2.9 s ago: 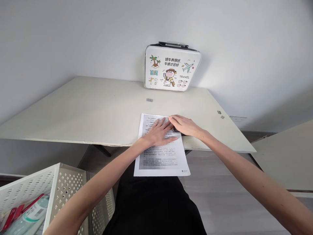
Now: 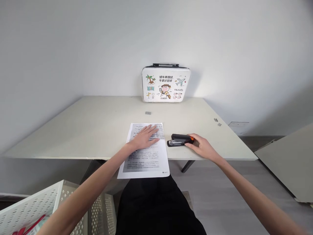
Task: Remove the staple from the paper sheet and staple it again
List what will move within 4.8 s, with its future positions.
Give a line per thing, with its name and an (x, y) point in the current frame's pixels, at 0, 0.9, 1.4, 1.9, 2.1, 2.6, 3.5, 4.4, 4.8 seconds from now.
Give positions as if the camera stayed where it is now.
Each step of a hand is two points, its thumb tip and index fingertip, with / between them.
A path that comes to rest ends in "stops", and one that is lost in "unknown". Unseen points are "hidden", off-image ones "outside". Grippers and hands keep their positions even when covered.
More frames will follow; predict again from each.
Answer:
printed paper sheets: (145, 149) (169, 138) (197, 125) stops
black and orange stapler: (182, 140) (192, 133) (201, 134) (165, 134) (156, 132) (153, 134) (151, 139) (167, 136) (164, 134)
left hand: (159, 140)/(159, 130) (159, 149)/(160, 136) (182, 126)/(183, 120) (138, 133)/(141, 129) (138, 132)/(140, 128) (134, 132)/(136, 128) (136, 130)/(142, 129) (142, 134)/(145, 129) (152, 139)/(153, 131)
right hand: (186, 143)/(186, 138) (196, 138)/(195, 134) (206, 139)/(205, 134) (168, 137)/(169, 134) (159, 135)/(160, 132) (164, 129)/(160, 130) (166, 141)/(155, 139) (173, 140)/(172, 135) (166, 137)/(169, 133)

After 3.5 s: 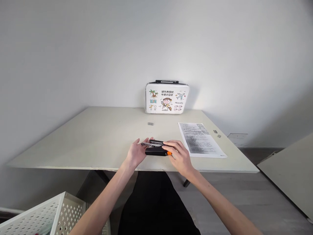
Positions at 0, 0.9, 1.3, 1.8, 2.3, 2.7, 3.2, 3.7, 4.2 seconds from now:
black and orange stapler: (158, 148) (172, 146) (169, 144) (156, 130) (148, 124) (148, 121) stops
silver staple strip: hidden hidden hidden (136, 149) (136, 149) (149, 143) (205, 135) (220, 136) (218, 137)
left hand: (141, 139)/(148, 139) (148, 143)/(150, 138) (158, 148)/(158, 141) (138, 141)/(140, 139) (136, 142)/(139, 139) (148, 135)/(152, 134) (158, 139)/(156, 142) (146, 140)/(144, 143) (144, 140)/(144, 143)
right hand: (171, 150)/(162, 148) (178, 150)/(177, 145) (171, 147)/(173, 143) (157, 132)/(160, 130) (150, 126)/(153, 121) (151, 144)/(148, 142) (205, 136)/(204, 137) (223, 139)/(225, 137) (215, 147)/(212, 140)

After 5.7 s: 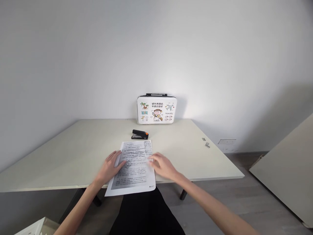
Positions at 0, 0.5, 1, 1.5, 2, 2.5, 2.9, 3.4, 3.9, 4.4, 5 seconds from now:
black and orange stapler: (140, 134) (139, 135) (166, 146) (170, 150) (173, 150) stops
left hand: (125, 160)/(122, 152) (125, 161)/(123, 154) (124, 160)/(124, 153) (126, 156)/(125, 150) (126, 154)/(125, 149) (125, 155)/(125, 150) (125, 156)/(125, 151) (145, 154)/(148, 150) (164, 153)/(164, 153) (153, 151)/(153, 146) (144, 133)/(142, 133)
right hand: (149, 162)/(147, 160) (141, 136)/(141, 133) (170, 146)/(171, 145) (179, 148)/(175, 148) (184, 147)/(180, 148) stops

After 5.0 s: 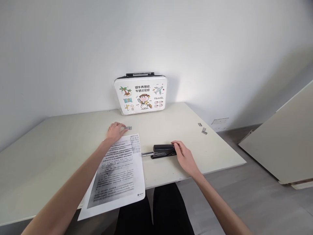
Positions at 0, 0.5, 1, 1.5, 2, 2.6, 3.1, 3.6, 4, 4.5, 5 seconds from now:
printed paper sheets: (117, 171) (117, 171) (117, 171) (117, 171) (117, 171) (117, 171) (117, 171) (117, 171) (119, 169) (132, 176) (134, 181)
black and orange stapler: (164, 151) (164, 151) (164, 151) (164, 151) (165, 151) (165, 154) stops
silver staple strip: (127, 128) (129, 131) (136, 140) (137, 147) (145, 154) hidden hidden hidden hidden hidden hidden
left hand: (128, 129)/(126, 128) (128, 133)/(131, 132) (135, 140)/(139, 146) (138, 150)/(140, 144) (147, 155)/(148, 153) (145, 167)/(146, 163) (158, 166)/(156, 155) (152, 169)/(150, 154) (123, 200)/(133, 180) (131, 211)/(148, 193) (143, 232)/(157, 204)
right hand: (176, 144)/(171, 145) (176, 144)/(171, 145) (176, 145)/(171, 145) (176, 145)/(171, 146) (176, 145)/(172, 146) (167, 154)/(167, 147) (167, 156)/(165, 148) (167, 157)/(166, 152) stops

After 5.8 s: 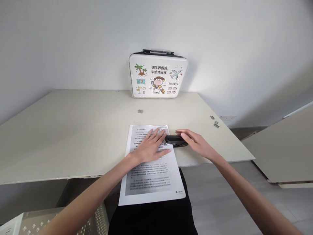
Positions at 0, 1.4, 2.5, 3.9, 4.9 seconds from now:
printed paper sheets: (151, 161) (151, 161) (151, 161) (176, 139) (199, 129)
black and orange stapler: (176, 140) (166, 141) (172, 142) (204, 141) (158, 140)
left hand: (170, 152)/(170, 134) (171, 150)/(169, 135) (160, 149)/(158, 130) (163, 151)/(159, 131) (132, 152)/(132, 135)
right hand: (182, 135)/(176, 133) (160, 132)/(157, 134) (175, 135)/(169, 138) (209, 148)/(209, 141) (161, 144)/(163, 140)

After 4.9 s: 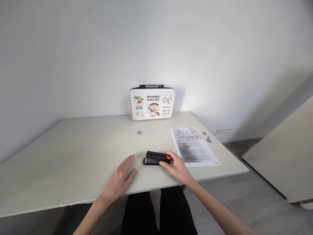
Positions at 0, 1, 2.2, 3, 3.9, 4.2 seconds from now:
black and orange stapler: (157, 158) (151, 158) (151, 159) (154, 164) (169, 160) (168, 158)
left hand: (135, 171)/(135, 155) (131, 166)/(129, 154) (121, 162)/(123, 158) (131, 158)/(138, 157) (143, 157)/(146, 155) (141, 159)/(145, 151)
right hand: (161, 161)/(162, 158) (163, 152)/(158, 155) (155, 158)/(155, 155) (165, 166)/(158, 164) (182, 164)/(171, 164) (180, 163)/(174, 159)

